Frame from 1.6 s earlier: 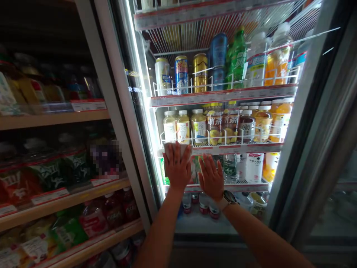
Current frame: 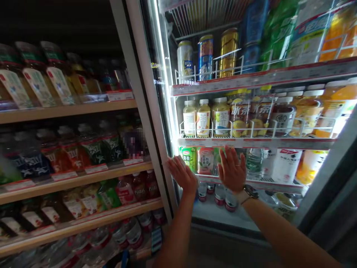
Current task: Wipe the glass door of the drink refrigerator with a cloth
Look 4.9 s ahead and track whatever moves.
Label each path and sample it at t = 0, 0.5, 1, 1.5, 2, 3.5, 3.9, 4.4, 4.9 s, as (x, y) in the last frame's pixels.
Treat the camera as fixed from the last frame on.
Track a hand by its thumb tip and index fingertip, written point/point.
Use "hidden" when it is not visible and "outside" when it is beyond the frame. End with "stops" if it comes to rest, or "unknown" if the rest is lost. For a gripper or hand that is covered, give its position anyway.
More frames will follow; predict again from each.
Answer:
small white cloth: (176, 165) (178, 170) (199, 142) (235, 166) (231, 129) (251, 184) (240, 132) (255, 175) (178, 158)
left hand: (186, 166)/(175, 158) (189, 173)/(180, 165) (210, 150)/(204, 136) (247, 177)/(259, 167) (240, 142)/(249, 125) (260, 191)/(279, 185) (249, 143)/(259, 126) (261, 183)/(279, 178) (183, 160)/(181, 149)
right hand: (218, 163)/(221, 150) (218, 163)/(220, 150) (227, 165)/(227, 151) (263, 160)/(270, 146) (264, 160)/(271, 146) (292, 172)/(303, 157) (292, 172)/(301, 157) (291, 172)/(301, 157) (291, 173)/(301, 160)

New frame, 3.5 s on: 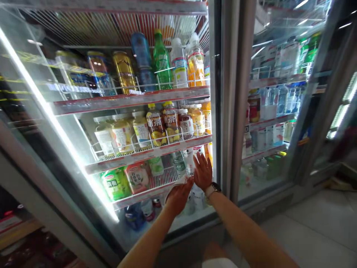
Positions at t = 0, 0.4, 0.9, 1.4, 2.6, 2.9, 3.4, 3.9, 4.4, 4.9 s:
small white cloth: (177, 189) (143, 150) (175, 181) (80, 199) (110, 185) (93, 207) (99, 241) (103, 206) (109, 207) (104, 183)
left hand: (184, 192)/(194, 181) (157, 157)/(154, 142) (180, 186)/(189, 177) (95, 197)/(81, 187) (118, 190)/(118, 175) (101, 210)/(99, 195) (112, 240)/(104, 233) (121, 204)/(102, 200) (114, 228)/(100, 209) (78, 252)/(87, 220)
right hand: (195, 169)/(194, 157) (195, 169)/(194, 157) (195, 169)/(194, 157) (195, 170)/(194, 159) (195, 171)/(195, 159) (196, 171)/(196, 158) (196, 171)/(199, 158) (194, 172)/(195, 160) (129, 226)/(109, 221) (114, 197)/(90, 194)

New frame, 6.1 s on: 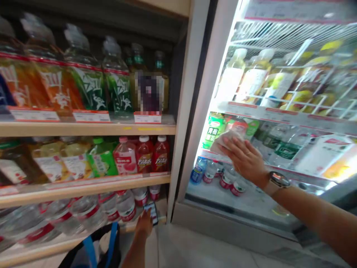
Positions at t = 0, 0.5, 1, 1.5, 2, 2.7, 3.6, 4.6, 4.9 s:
small white cloth: (226, 143) (225, 143) (219, 147) (326, 100) (246, 160) (254, 134) (240, 155) (261, 173) (284, 130)
right hand: (232, 156)/(220, 147) (230, 153)/(218, 145) (227, 159)/(214, 151) (317, 126)/(331, 100) (254, 171)/(242, 162) (256, 151)/(251, 138) (247, 166)/(237, 157) (268, 182)/(256, 174) (291, 145)/(279, 135)

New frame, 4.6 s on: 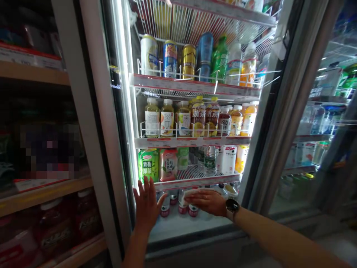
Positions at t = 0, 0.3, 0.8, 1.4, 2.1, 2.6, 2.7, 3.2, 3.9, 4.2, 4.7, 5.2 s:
small white cloth: (190, 197) (188, 160) (167, 197) (190, 157) (205, 193) (247, 167) (237, 168) (219, 169) (195, 178) (230, 168) (232, 166) (213, 177)
left hand: (165, 193)/(151, 181) (166, 193)/(151, 181) (161, 198)/(152, 183) (168, 200)/(151, 182) (166, 202)/(151, 182) (188, 183)/(188, 167) (190, 177)/(190, 162) (188, 177)/(189, 163) (188, 179)/(189, 164) (189, 178)/(190, 164) (189, 177)/(190, 163) (183, 189)/(186, 176)
right hand: (197, 205)/(186, 201) (196, 169)/(183, 166) (171, 206)/(160, 201) (196, 168)/(185, 162) (211, 200)/(203, 197) (235, 178)/(245, 166) (225, 180)/(234, 167) (218, 183)/(219, 169) (195, 194)/(194, 180) (222, 182)/(229, 169) (221, 178)/(226, 164) (217, 190)/(211, 180)

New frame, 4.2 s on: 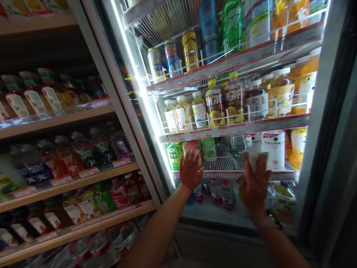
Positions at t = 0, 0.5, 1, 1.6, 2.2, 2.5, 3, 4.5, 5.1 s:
small white cloth: (256, 162) (258, 159) (232, 170) (227, 164) (317, 172) (260, 172) (237, 171) (235, 164) (229, 185)
left hand: (203, 168)/(199, 155) (203, 168)/(199, 155) (200, 178)/(198, 167) stops
right hand: (246, 176)/(250, 162) (242, 172)/(247, 156) (237, 184)/(226, 173) (222, 180)/(221, 166) (292, 182)/(308, 167) (246, 184)/(250, 170) (237, 184)/(230, 171) (233, 179)/(228, 166) (233, 191)/(222, 184)

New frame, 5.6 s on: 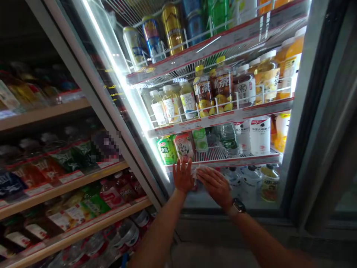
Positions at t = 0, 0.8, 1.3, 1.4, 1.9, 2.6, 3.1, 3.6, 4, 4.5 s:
small white cloth: (204, 174) (219, 161) (233, 172) (269, 159) (211, 167) (276, 153) (200, 179) (235, 148) (205, 178) (216, 162)
right hand: (209, 181)/(197, 176) (221, 172)/(214, 162) (240, 181)/(230, 174) (262, 171)/(264, 160) (215, 178)/(206, 169) (260, 166)/(272, 152) (207, 189)/(195, 184) (231, 164)/(228, 151) (209, 188)/(198, 181) (221, 173)/(214, 163)

